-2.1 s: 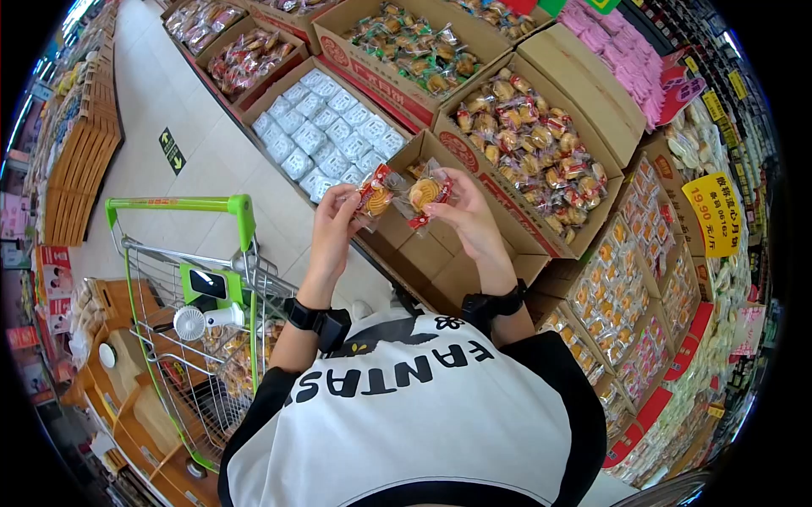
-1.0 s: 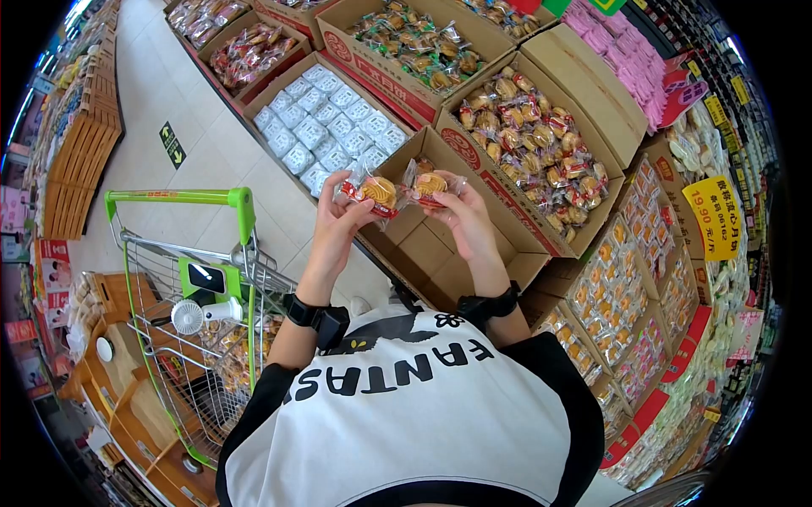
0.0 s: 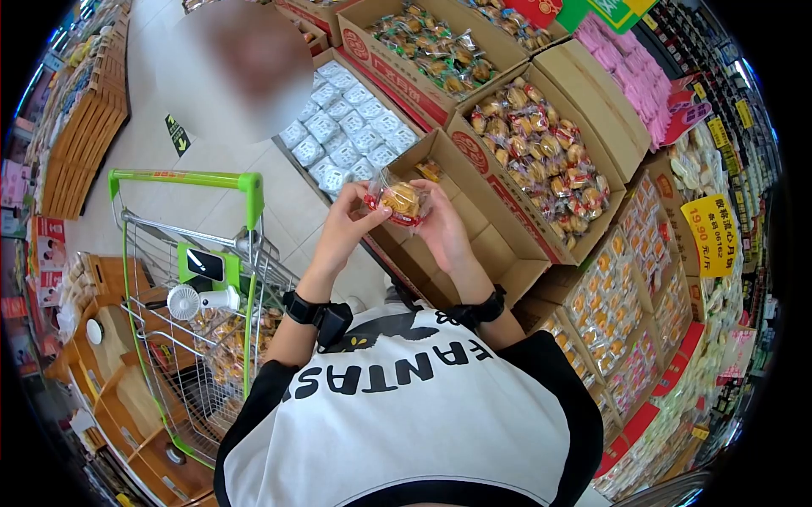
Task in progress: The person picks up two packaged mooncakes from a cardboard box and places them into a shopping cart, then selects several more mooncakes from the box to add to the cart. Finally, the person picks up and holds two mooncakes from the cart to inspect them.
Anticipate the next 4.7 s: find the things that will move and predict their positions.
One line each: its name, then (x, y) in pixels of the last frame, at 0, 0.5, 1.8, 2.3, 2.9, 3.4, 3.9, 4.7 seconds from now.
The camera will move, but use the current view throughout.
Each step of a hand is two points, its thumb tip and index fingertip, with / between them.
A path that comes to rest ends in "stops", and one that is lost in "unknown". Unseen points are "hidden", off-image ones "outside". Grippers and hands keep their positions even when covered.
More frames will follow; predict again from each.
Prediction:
mooncake in clear and red wrapper: (401, 200) (352, 244) (237, 384) (233, 398) hidden hidden hidden hidden
mooncake in clear and red wrapper: (421, 199) (358, 222) hidden (225, 393) hidden hidden hidden hidden
left hand: (386, 207)/(372, 199) (341, 250)/(325, 240) (237, 395)/(232, 396) (222, 405)/(226, 400) (207, 415)/(207, 411) (218, 404)/(222, 398) (227, 365)/(233, 359) (288, 275)/(299, 274)
right hand: (431, 188)/(416, 180) (352, 264)/(362, 206) (247, 390)/(230, 360) (231, 394)/(224, 376) (219, 395)/(205, 384) (240, 388)/(237, 384) (254, 373)/(253, 362) (325, 277)/(318, 259)

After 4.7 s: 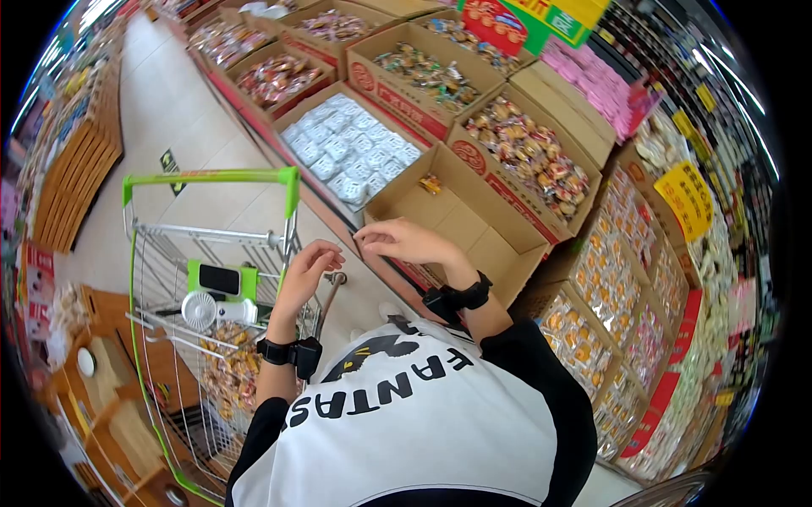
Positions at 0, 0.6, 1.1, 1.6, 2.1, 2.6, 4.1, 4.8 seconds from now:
mooncake in clear and red wrapper: hidden hidden hidden hidden (486, 119) (486, 119) (496, 109) (504, 111)
left hand: (331, 251)/(340, 251) (405, 188)/(412, 191) (461, 162)/(463, 164) (486, 126)/(485, 120) (483, 133)/(482, 118) (479, 130)/(477, 120) (486, 117)/(484, 116) (488, 128)/(484, 128)
right hand: (370, 246)/(360, 234) (481, 178)/(474, 170) (513, 160)/(508, 155) (520, 158)/(519, 153) (513, 158)/(515, 157) (513, 159)/(515, 162) (512, 160)/(513, 163) (514, 152)/(501, 148)

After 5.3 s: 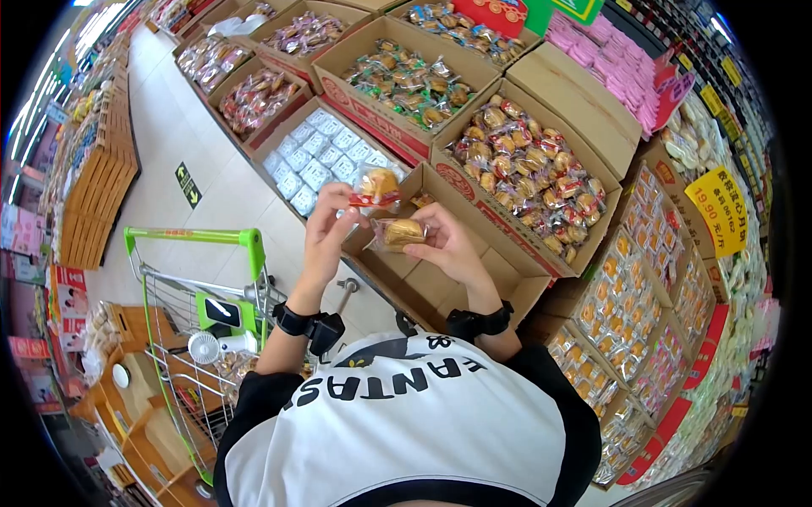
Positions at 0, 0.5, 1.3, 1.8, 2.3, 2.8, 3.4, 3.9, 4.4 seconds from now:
mooncake in clear and red wrapper: (377, 185) (299, 234) (250, 289) (262, 293) (272, 301) (276, 294) (291, 301) (284, 312) (267, 330)
mooncake in clear and red wrapper: (403, 232) (365, 259) (310, 295) (317, 299) (321, 294) (317, 295) (315, 315) (304, 325) (287, 342)
left hand: (354, 209)/(358, 208) (265, 250)/(275, 251) (227, 301)/(234, 302) (237, 301)/(244, 304) (244, 305)/(252, 308) (254, 304)/(262, 307) (269, 320)/(273, 327) (311, 349)/(270, 299) (293, 357)/(258, 316)
right hand: (408, 246)/(412, 222) (370, 268)/(373, 252) (333, 310)/(314, 286) (326, 308)/(317, 272) (324, 307)/(322, 261) (321, 309)/(318, 266) (322, 324)/(332, 288) (314, 333)/(324, 305) (294, 351)/(298, 326)

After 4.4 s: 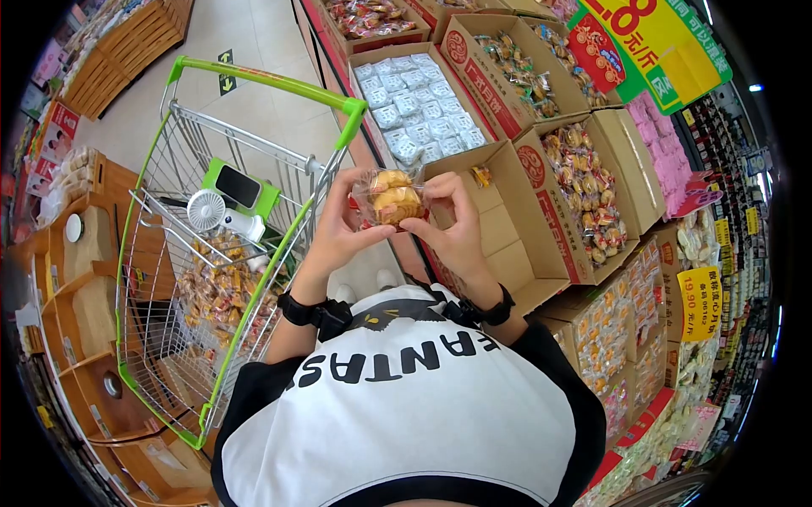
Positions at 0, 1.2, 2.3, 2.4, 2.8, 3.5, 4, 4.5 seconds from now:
mooncake in clear and red wrapper: (390, 183) (207, 281) (209, 338) (208, 340) hidden hidden hidden hidden
mooncake in clear and red wrapper: (397, 207) (219, 295) (218, 346) (217, 348) hidden hidden hidden hidden
left hand: (393, 227)/(373, 168) (223, 311)/(197, 282) (200, 343)/(206, 339) (199, 343)/(203, 338) (172, 351)/(170, 344) (228, 304)/(236, 297) (275, 253)/(285, 247) (355, 204)/(350, 205)
right hand: (402, 220)/(426, 193) (228, 307)/(229, 274) (211, 331)/(211, 317) (212, 333)/(211, 320) (195, 318)/(187, 304) (227, 297)/(228, 297) (280, 228)/(291, 225) (467, 154)/(470, 151)

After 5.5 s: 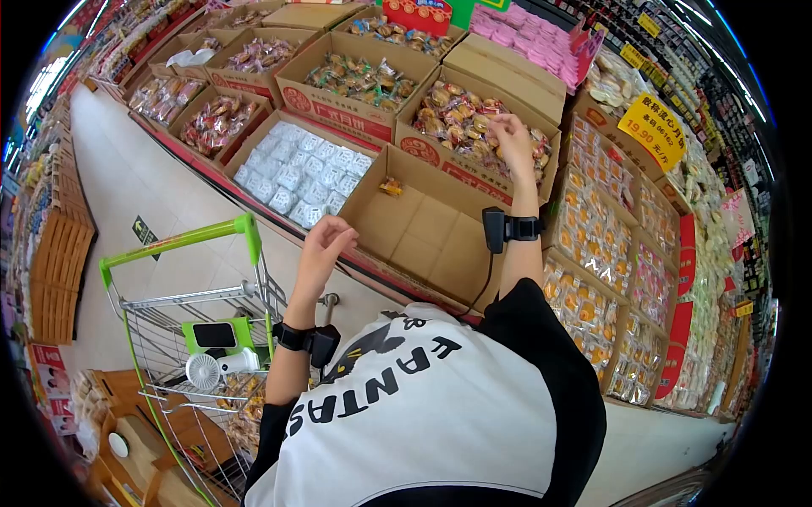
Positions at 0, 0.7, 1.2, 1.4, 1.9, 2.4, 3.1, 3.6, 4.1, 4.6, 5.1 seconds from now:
mooncake in clear and red wrapper: hidden hidden hidden hidden hidden hidden (442, 95) (429, 98) (399, 129) (380, 144) (320, 185)
mooncake in clear and red wrapper: hidden hidden hidden hidden hidden hidden hidden (463, 133) (460, 134) (468, 123) (444, 128)
left hand: (351, 229)/(349, 228) (423, 146)/(422, 143) (439, 130)/(439, 122) (439, 134)/(439, 130) (441, 140)/(432, 140) (444, 141)/(434, 124) (436, 107)/(434, 94) (412, 106)/(412, 89) (380, 127)/(380, 114) (364, 141)/(357, 124) (314, 196)/(294, 168)
right hand: (492, 119)/(493, 118) (476, 132)/(477, 130) (456, 143)/(461, 134) (454, 143)/(459, 135) (451, 148)/(452, 133) (455, 141)/(461, 131) (458, 147)/(464, 133) (469, 137)/(469, 123) (455, 146)/(458, 135) (458, 128)/(471, 123) (435, 139)/(457, 115)

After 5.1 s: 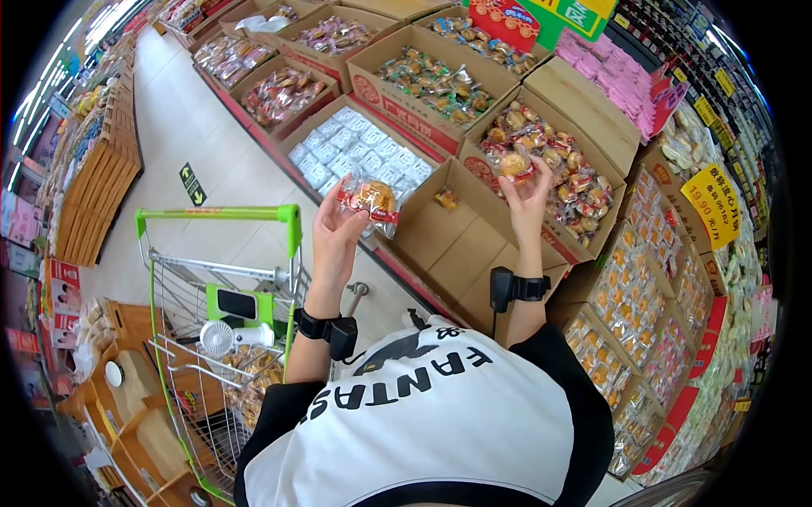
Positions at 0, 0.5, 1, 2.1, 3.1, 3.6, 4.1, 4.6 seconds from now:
mooncake in clear and red wrapper: (373, 200) (281, 271) (258, 313) (247, 378) (270, 440) (258, 443) hidden hidden
mooncake in clear and red wrapper: (514, 165) (343, 248) (282, 282) (234, 364) (262, 436) (250, 439) hidden hidden
left hand: (365, 211)/(349, 174) (270, 285)/(255, 278) (256, 327)/(236, 323) (257, 388)/(228, 387) (266, 448)/(258, 442) (252, 448)/(252, 442) (248, 445)/(244, 436) (232, 419)/(234, 413)
right hand: (502, 175)/(530, 154) (339, 262)/(350, 219) (288, 294)/(281, 258) (254, 391)/(224, 345) (266, 440)/(258, 418) (255, 439)/(247, 422) (254, 438)/(251, 435) (269, 422)/(264, 418)

